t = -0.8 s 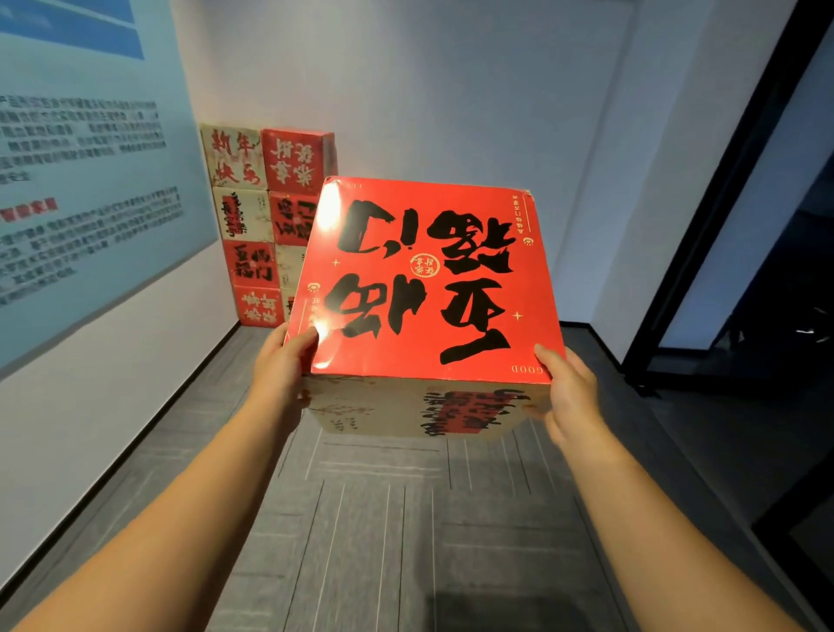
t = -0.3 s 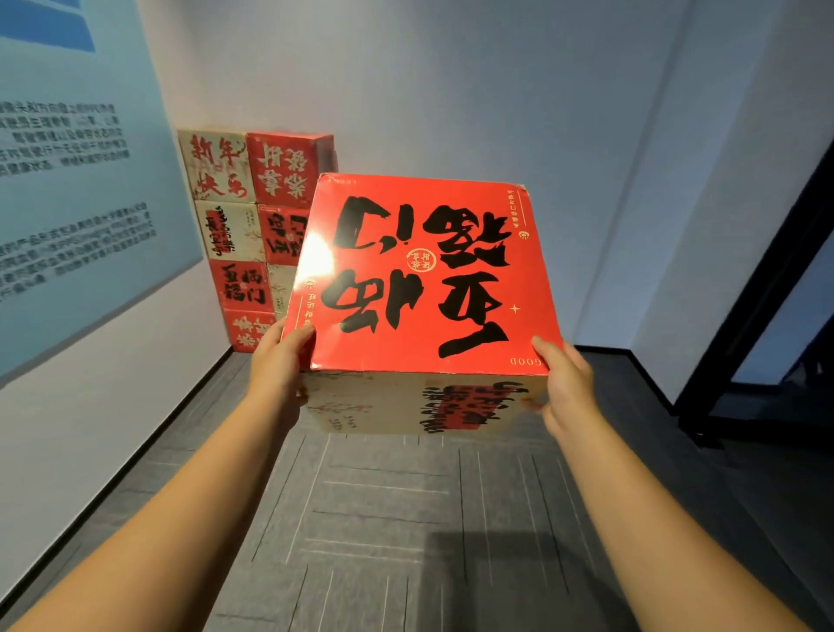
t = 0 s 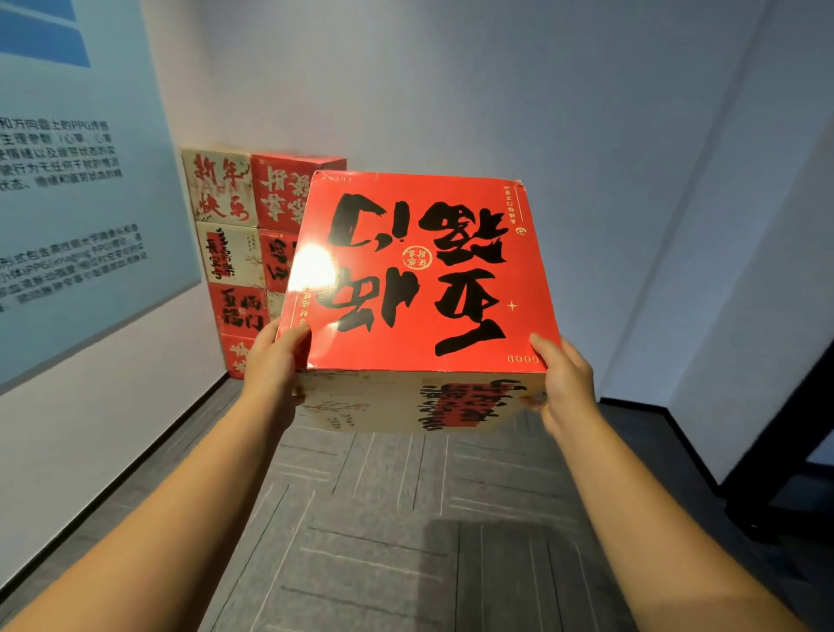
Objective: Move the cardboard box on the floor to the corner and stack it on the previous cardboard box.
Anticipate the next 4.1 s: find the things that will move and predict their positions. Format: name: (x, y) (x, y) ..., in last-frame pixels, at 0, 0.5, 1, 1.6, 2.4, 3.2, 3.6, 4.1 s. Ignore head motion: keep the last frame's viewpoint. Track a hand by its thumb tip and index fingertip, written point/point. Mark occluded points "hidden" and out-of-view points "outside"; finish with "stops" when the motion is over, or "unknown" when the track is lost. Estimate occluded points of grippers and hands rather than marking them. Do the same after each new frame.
red and cream cardboard box with calligraphy: (418, 297) (390, 228) (377, 192) (374, 173) (362, 181) (367, 191) stops
left hand: (307, 324)/(315, 320) (323, 245)/(321, 243) (329, 195)/(325, 190) (334, 168)/(333, 173) (334, 169)/(332, 174) (336, 198)/(332, 201) stops
right hand: (533, 333)/(531, 325) (456, 247)/(458, 246) (427, 204)/(429, 206) (414, 178)/(419, 183) (397, 172)/(396, 177) (394, 204)/(396, 204) stops

